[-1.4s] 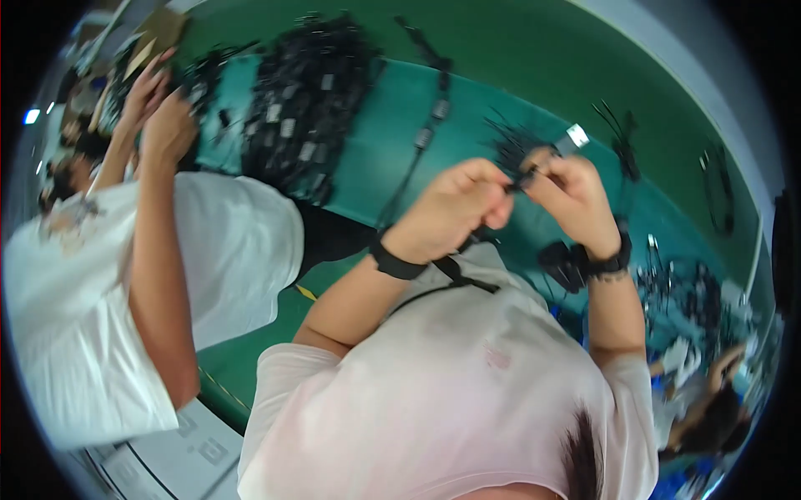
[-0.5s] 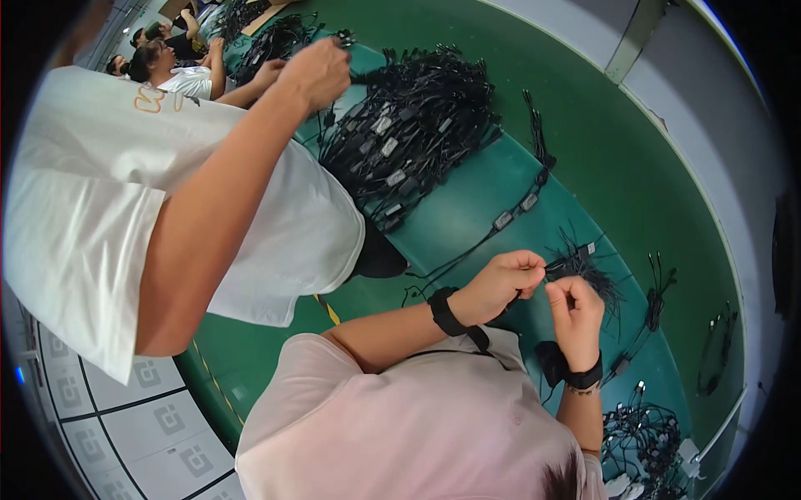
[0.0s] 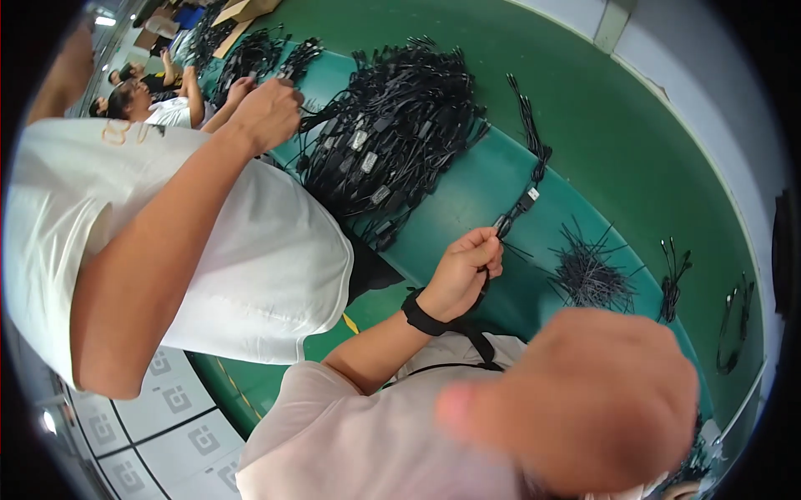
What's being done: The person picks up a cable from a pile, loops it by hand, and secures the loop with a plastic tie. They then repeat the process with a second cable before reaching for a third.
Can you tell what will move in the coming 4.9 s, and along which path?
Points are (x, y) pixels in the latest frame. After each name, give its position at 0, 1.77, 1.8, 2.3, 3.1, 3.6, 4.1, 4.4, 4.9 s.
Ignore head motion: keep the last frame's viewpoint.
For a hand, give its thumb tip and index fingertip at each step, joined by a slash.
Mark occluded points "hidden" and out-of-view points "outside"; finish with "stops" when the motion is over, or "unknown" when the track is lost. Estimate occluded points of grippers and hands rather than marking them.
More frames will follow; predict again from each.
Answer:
black USB cable with inline box: (488, 256) (496, 244) (497, 244) (503, 219) (538, 259) (535, 298) (556, 314) (547, 321) (541, 306)
bent black twist tie: hidden hidden hidden (514, 205) (546, 251) (555, 274) (568, 303) (562, 306) (551, 305)
left hand: (496, 237)/(501, 239) (500, 226)/(504, 234) (499, 226)/(504, 233) (501, 202)/(510, 214) (539, 239)/(546, 233) (548, 273)/(553, 273) (557, 295)/(560, 286) (554, 305)/(555, 302) (540, 301)/(541, 296)
right hand: (485, 392)/(481, 365) (526, 242)/(519, 223) (527, 242)/(519, 223) (535, 221)/(530, 199) (558, 244)/(553, 260) (575, 292)/(578, 283) (584, 316)/(591, 307) (574, 323)/(580, 318) (563, 323)/(569, 318)

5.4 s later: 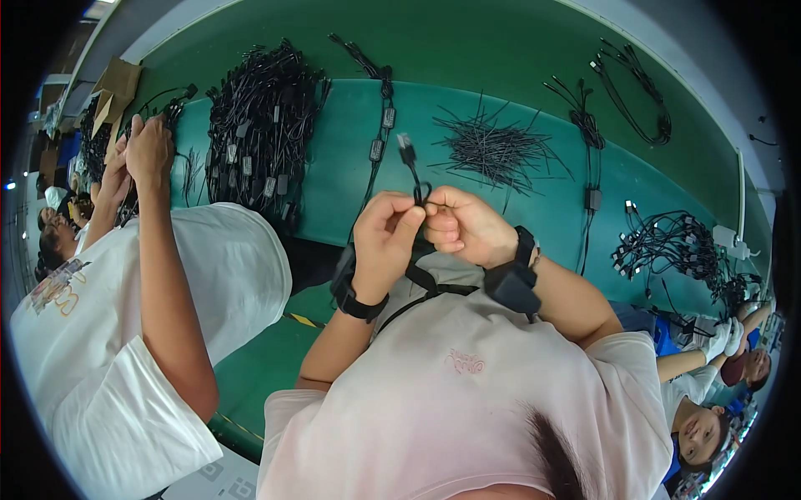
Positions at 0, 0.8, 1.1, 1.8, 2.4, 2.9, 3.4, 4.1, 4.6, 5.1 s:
black USB cable with inline box: (419, 215) (421, 181) (426, 191) (480, 164) (479, 156) (423, 187) (433, 181) (441, 183) stops
left hand: (413, 205)/(414, 202) (414, 185)/(413, 177) (441, 200)/(431, 187) (414, 252)/(406, 236) (394, 233)/(388, 233) (291, 149)/(279, 144) (282, 136)/(280, 136) (335, 155)/(329, 153) (310, 133)/(299, 126) (273, 123)/(272, 126)
right hand: (432, 197)/(426, 201) (438, 174)/(425, 152) (459, 148)/(446, 134) (568, 86)/(554, 80) (563, 90)/(549, 90) (484, 128)/(476, 128) (499, 129)/(492, 131) (505, 138)/(498, 141) (501, 142)/(494, 143) unknown

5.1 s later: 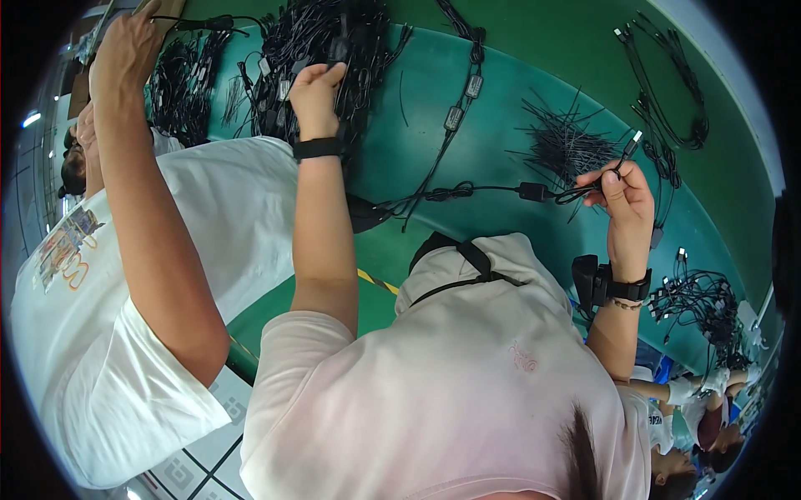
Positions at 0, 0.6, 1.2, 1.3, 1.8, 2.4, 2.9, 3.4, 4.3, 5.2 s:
black USB cable with inline box: (529, 192) (531, 191) (517, 196) (508, 204) (459, 192) (467, 191) (467, 197) (463, 196) (480, 188) (540, 111)
black bundled cable with inline box: (333, 60) (309, 123) (371, 154) (376, 156) (370, 164) (368, 162) (361, 171) (420, 167) (365, 168) (467, 88)
left hand: (337, 64)/(335, 66) (297, 107)/(308, 111) (396, 151)/(395, 150) (399, 151)/(395, 149) (395, 168)/(382, 162) (285, 225)/(292, 222) (368, 195)/(380, 198) (290, 176)/(306, 170) (361, 175)/(368, 174) (352, 104)/(349, 100)

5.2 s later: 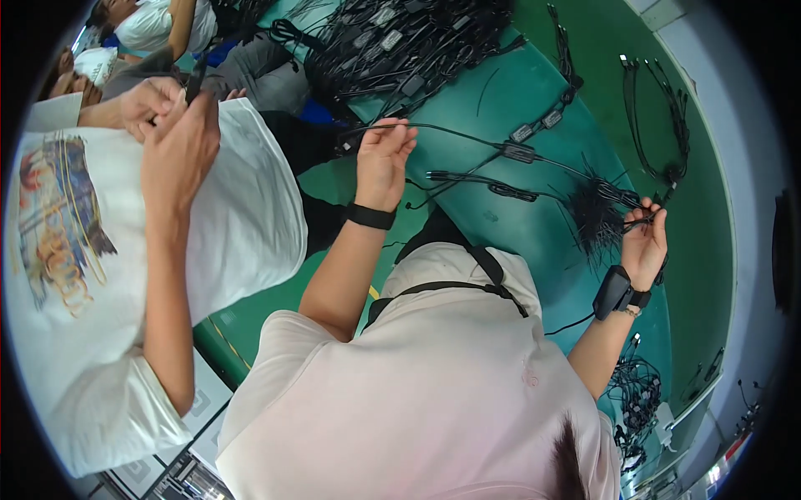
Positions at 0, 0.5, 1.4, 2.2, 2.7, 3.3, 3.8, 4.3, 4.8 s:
black USB cable with inline box: (576, 209) (601, 172) (592, 82) (659, 180) (667, 251) (675, 258) (665, 286) (650, 354) (638, 358)
black bundled cable with inline box: (518, 152) (550, 115) (568, 19) (705, 102) stops
left hand: (398, 126)/(396, 119) (451, 74)/(446, 70) (412, 38)/(413, 38) (617, 175)/(618, 171) (642, 223)/(633, 240) (635, 213)/(646, 217) (632, 271)/(650, 252) (663, 350)/(655, 352) (649, 359)/(640, 359)
right hand: (665, 212)/(655, 209) (685, 185)/(676, 180) (655, 55)/(641, 51) (721, 206)/(716, 190) (718, 273)/(715, 261) (715, 294)/(713, 283) (699, 319)/(700, 306) (668, 351)/(673, 340) (644, 360)/(645, 358)

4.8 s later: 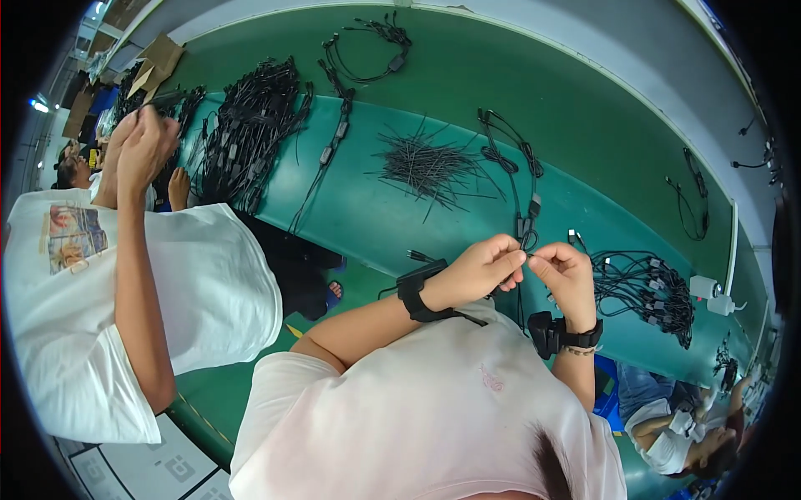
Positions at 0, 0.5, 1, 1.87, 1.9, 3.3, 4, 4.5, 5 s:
black USB cable with inline box: (516, 265) (507, 247) (509, 242) (509, 231) (509, 232) (501, 243) (501, 235) (504, 232) (504, 227)
bent black twist tie: (528, 255) (512, 242) (518, 234) (521, 220) (521, 221) (521, 233) (515, 224) (520, 218) (531, 217)
left hand: (522, 252)/(519, 264) (504, 245)/(501, 250) (513, 231)/(514, 244) (505, 227)/(515, 214) (505, 228)/(515, 214) (506, 226)/(512, 227) (502, 219)/(508, 225) (506, 215)/(513, 218) (508, 211)/(514, 219)
right hand: (532, 260)/(532, 257) (514, 245)/(517, 241) (525, 239)/(527, 233) (527, 226)/(529, 224) (527, 227)/(530, 224) (527, 249)/(529, 239) (523, 242)/(520, 227) (531, 231)/(532, 218) (529, 205)/(531, 203)

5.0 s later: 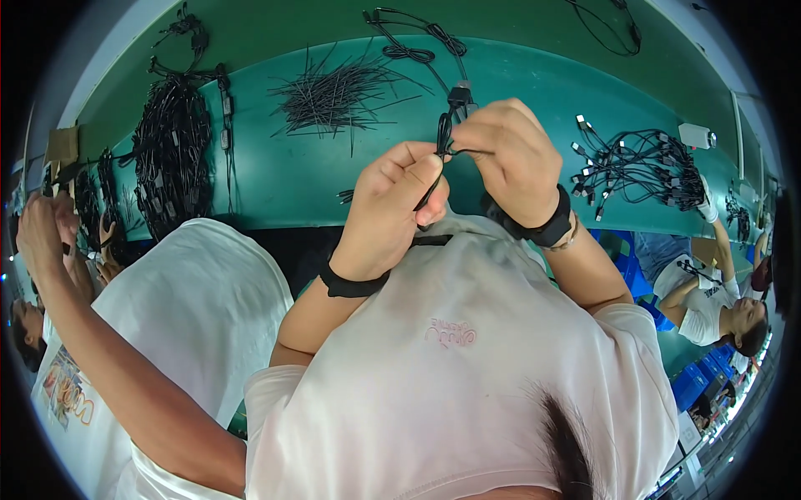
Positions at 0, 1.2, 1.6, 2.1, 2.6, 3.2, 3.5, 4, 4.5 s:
black USB cable with inline box: (433, 181) (422, 175) (455, 194) (457, 76) (473, 42) (484, 173) (463, 203) (464, 200) (520, 94)
bent black twist tie: (469, 151) (521, 120) (551, 130) (592, 146) (607, 110) (615, 164) (564, 205) (534, 167) (512, 143)
left hand: (430, 158)/(444, 164) (412, 147)/(440, 125) (448, 181)/(463, 175) outside outside (309, 134)/(342, 101) (326, 183)/(354, 156) (378, 143)/(391, 105) (474, 24)/(458, 7)
right hand: (460, 135)/(463, 132) (484, 138)/(473, 143) (708, 66)/(692, 63) (549, 200)/(524, 206) (613, 113)/(598, 131) (594, 197)/(584, 212) (561, 216)/(554, 226) (546, 253)/(544, 253) (534, 171)/(535, 176)

